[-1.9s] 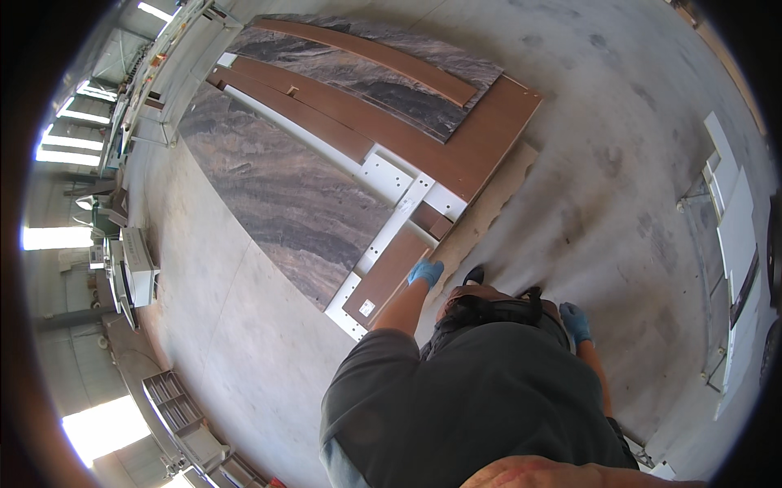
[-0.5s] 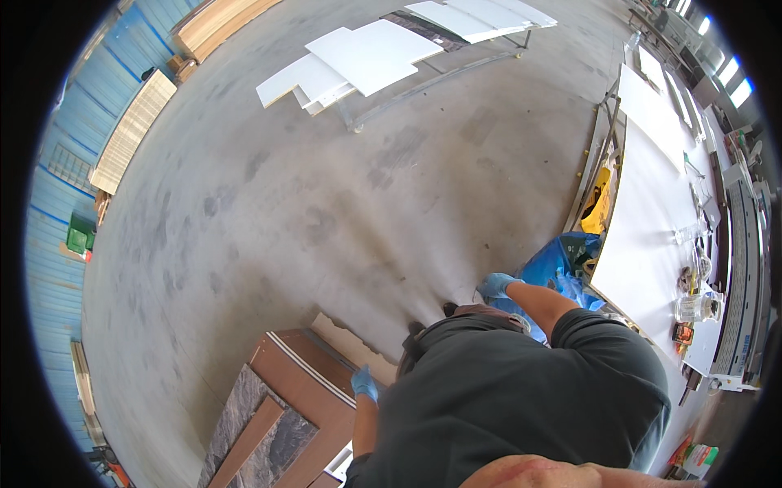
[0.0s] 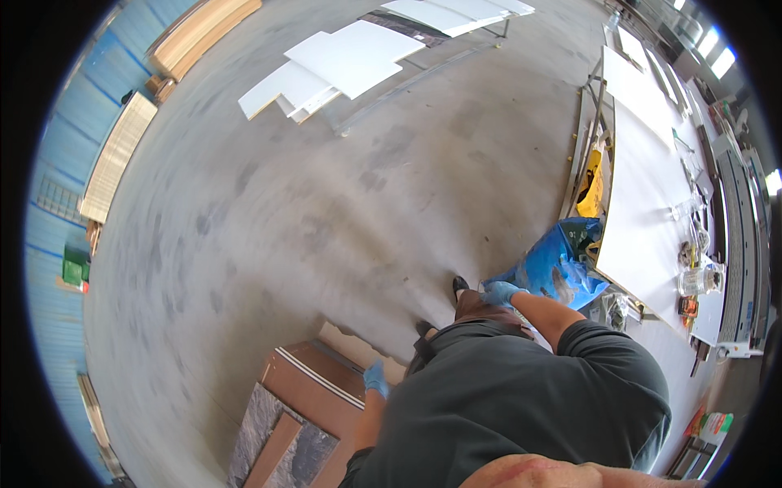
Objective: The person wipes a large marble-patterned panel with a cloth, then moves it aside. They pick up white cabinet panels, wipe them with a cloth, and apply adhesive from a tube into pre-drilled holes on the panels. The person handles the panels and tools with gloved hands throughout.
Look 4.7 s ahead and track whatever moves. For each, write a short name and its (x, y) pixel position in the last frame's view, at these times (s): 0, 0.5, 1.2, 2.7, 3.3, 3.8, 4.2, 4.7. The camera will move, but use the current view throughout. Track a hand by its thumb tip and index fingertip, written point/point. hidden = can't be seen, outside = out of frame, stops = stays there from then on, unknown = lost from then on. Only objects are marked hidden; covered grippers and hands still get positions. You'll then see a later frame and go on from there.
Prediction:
left hand: (378, 358)/(380, 360) (400, 295)/(400, 300) (435, 148)/(431, 157) (524, 26)/(517, 29) (597, 18)/(596, 21) (622, 24)/(619, 28) (625, 28)/(625, 32) (636, 32)/(636, 34)
right hand: (481, 295)/(486, 294) (504, 220)/(507, 224) (538, 157)/(540, 167) (600, 31)/(601, 34) (624, 34)/(623, 37) (636, 49)/(632, 52) (639, 56)/(633, 58) (643, 51)/(637, 50)

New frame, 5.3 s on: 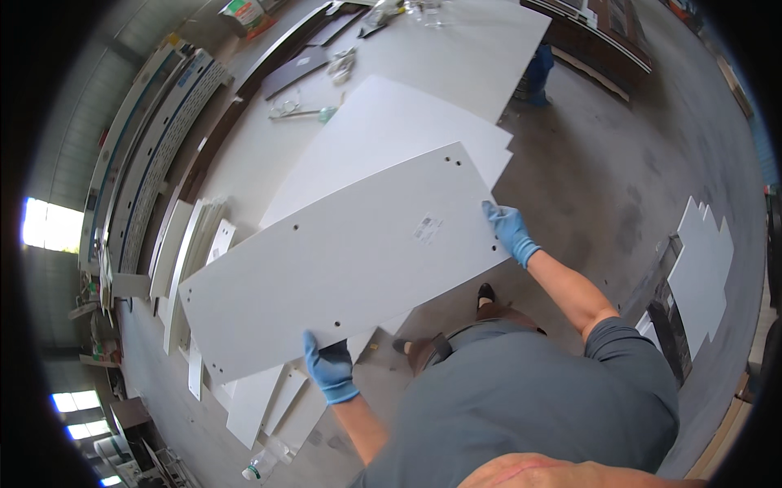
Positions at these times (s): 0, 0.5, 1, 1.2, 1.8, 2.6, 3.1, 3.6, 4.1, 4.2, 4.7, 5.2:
white panel with drilled holes and label: (342, 262) (441, 154) (499, 83) (513, 81) (518, 81) (516, 83) (515, 85) (504, 53) stops
beige cloth: (306, 314) (306, 314) (306, 314) (306, 314) (306, 314) (306, 314) (306, 314) (306, 314) (306, 314) (306, 314) (301, 326) (450, 337)
left hand: (304, 334)/(309, 319) (437, 166)/(445, 164) (513, 60)/(517, 62) (539, 47)/(541, 51) (547, 63)/(551, 65) (565, 64)/(570, 70) (619, 156)/(619, 157) (620, 237)/(620, 237) (649, 281)/(648, 274) (648, 285)/(647, 280) (601, 333)/(603, 326) (506, 392)/(482, 396)
right hand: (482, 203)/(486, 223) (584, 139)/(589, 160) (606, 78)/(611, 93) (606, 62)/(612, 75) (584, 36)/(592, 47) (560, 26)/(569, 35) (567, 23)/(570, 24) (519, 56)/(506, 52) (399, 266)/(376, 263) (367, 305)/(345, 300) (311, 342)/(296, 333) (454, 332)/(426, 339)

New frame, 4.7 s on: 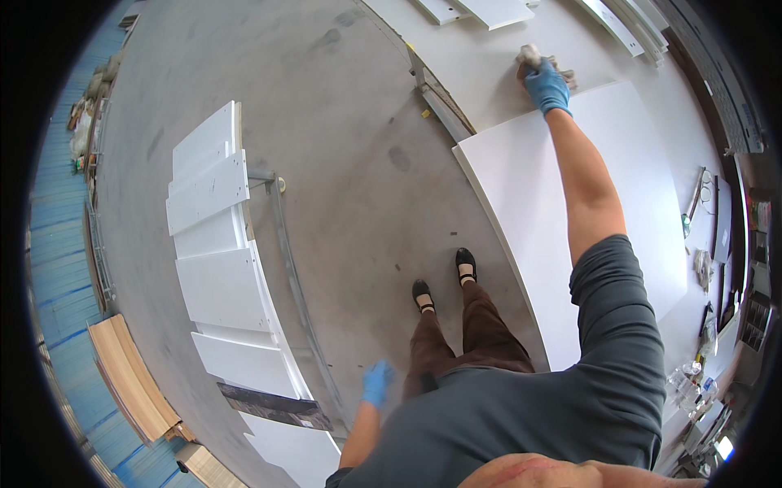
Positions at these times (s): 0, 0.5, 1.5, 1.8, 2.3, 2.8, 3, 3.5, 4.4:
beige cloth: (540, 67) (511, 240) (615, 454) (621, 458) (670, 447) (660, 425) (657, 425) (684, 440) (650, 433)
left hand: (383, 363)/(388, 366) (408, 274)/(408, 237) (632, 463)/(632, 457) (639, 462)/(637, 458) (679, 437)/(685, 432) (662, 426)/(667, 417) (674, 420)/(681, 414) (706, 431)/(706, 433) (636, 443)/(641, 439)
right hand: (523, 69)/(536, 58) (527, 255)/(536, 219) (616, 474)/(622, 467) (623, 479)/(632, 472) (658, 486)/(665, 481) (641, 460)/(645, 456) (648, 446)/(655, 444) (672, 464)/(675, 466) (630, 466)/(632, 465)

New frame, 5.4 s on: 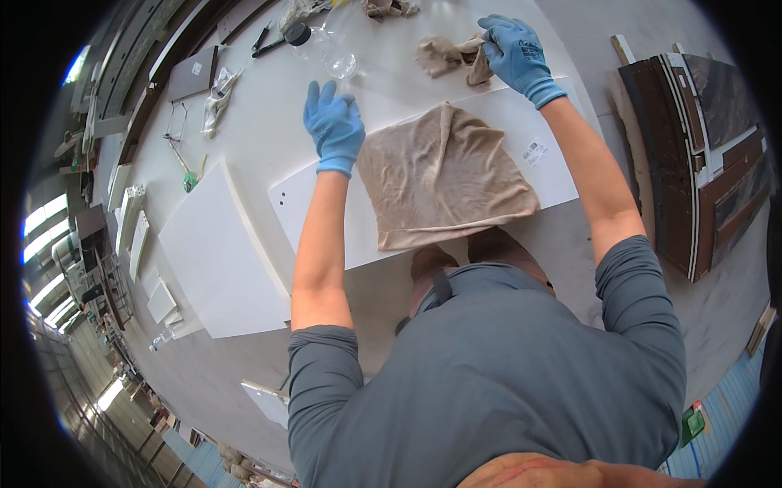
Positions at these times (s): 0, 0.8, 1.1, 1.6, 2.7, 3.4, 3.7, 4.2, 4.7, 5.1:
beige cloth: (442, 177) (442, 177) (442, 177) (442, 177) (442, 177) (442, 177) (437, 220) (425, 153) (425, 178) (441, 178)
beige cloth: (455, 57) (512, 83) (462, 112) (427, 142) (400, 121) (426, 161) (426, 161) hidden hidden hidden
left hand: (353, 104)/(351, 96) (436, 126)/(429, 120) (396, 170)/(385, 157) (365, 190)/(355, 185) (303, 151)/(296, 147) (398, 249)/(389, 231) (378, 243)/(374, 235) (381, 192)/(361, 165) (342, 201)/(348, 208) (371, 173)/(376, 182)
right hand: (489, 42)/(488, 37) (580, 25)/(582, 19) (562, 56)/(556, 44) (510, 84)/(512, 68) (495, 103)/(485, 90) (510, 228)/(508, 205) (521, 215)/(516, 208) (488, 166)/(480, 135) (511, 140)/(509, 143) (484, 121)/(494, 128)

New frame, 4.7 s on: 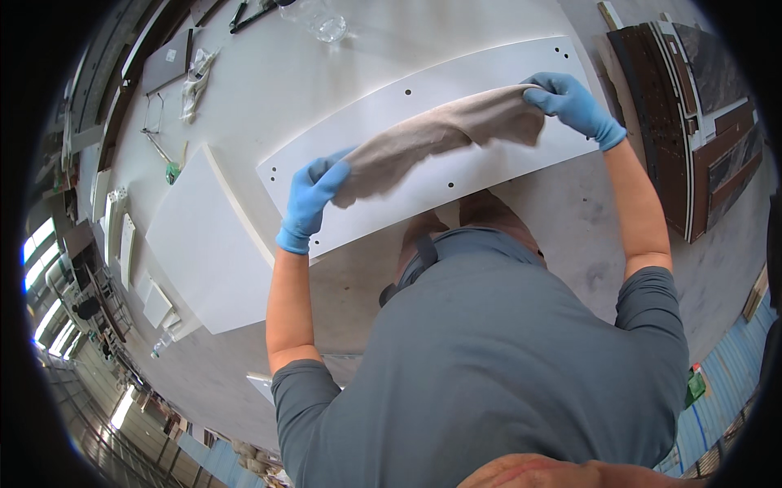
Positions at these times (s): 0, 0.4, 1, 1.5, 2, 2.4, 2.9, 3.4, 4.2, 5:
beige cloth: (434, 134) (446, 136) (449, 126) (455, 128) (483, 110) (515, 115) (493, 102) (501, 88) (585, 56) (467, 93)
left hand: (344, 165)/(350, 173) (372, 134)/(378, 144) (390, 185)/(398, 164) (391, 136)/(370, 120) (415, 108)/(412, 125) (455, 132)/(449, 103) (421, 144)/(411, 118) (481, 130)/(476, 102) (520, 85)/(525, 88) (454, 80)/(481, 82)
right hand: (523, 90)/(519, 95) (488, 75)/(498, 83) (525, 134)/(516, 117) (470, 172)/(466, 143) (463, 157)/(462, 136) (507, 172)/(526, 142) (500, 138)/(500, 116) (505, 146)/(511, 115) (622, 75)/(612, 61) (485, 92)/(459, 92)

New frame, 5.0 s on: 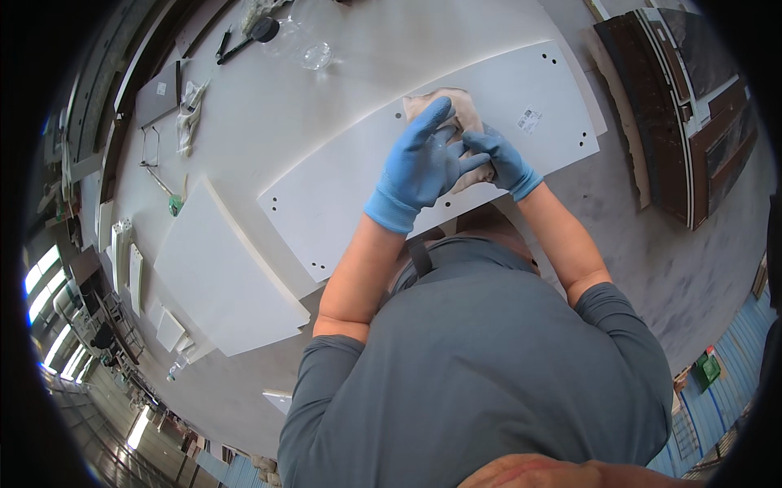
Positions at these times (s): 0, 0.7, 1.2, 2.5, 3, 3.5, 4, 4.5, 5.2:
beige cloth: (455, 122) (452, 126) (479, 101) (453, 114) (426, 108) (415, 88) (528, 31) (533, 24) (568, 64)
clear plastic bottle with black cap: (297, 45) (290, 46) (403, 135) (403, 189) (396, 194) (344, 161) (260, 100) (258, 111) (258, 111)
left hand: (438, 120)/(465, 117) (319, 42)/(270, 40) (420, 131)/(420, 114) (408, 134)/(441, 178) (397, 139)/(429, 180) (345, 131)/(355, 140) (279, 85)/(248, 89) (359, 130)/(307, 121) (418, 140)/(376, 116)
right hand: (471, 124)/(446, 123) (470, 121)/(455, 112) (500, 99)/(480, 90) (473, 111)/(454, 109) (446, 104)/(429, 106) (420, 121)/(413, 103) (515, 46)/(520, 29) (521, 40)/(524, 19) (566, 89)/(571, 65)

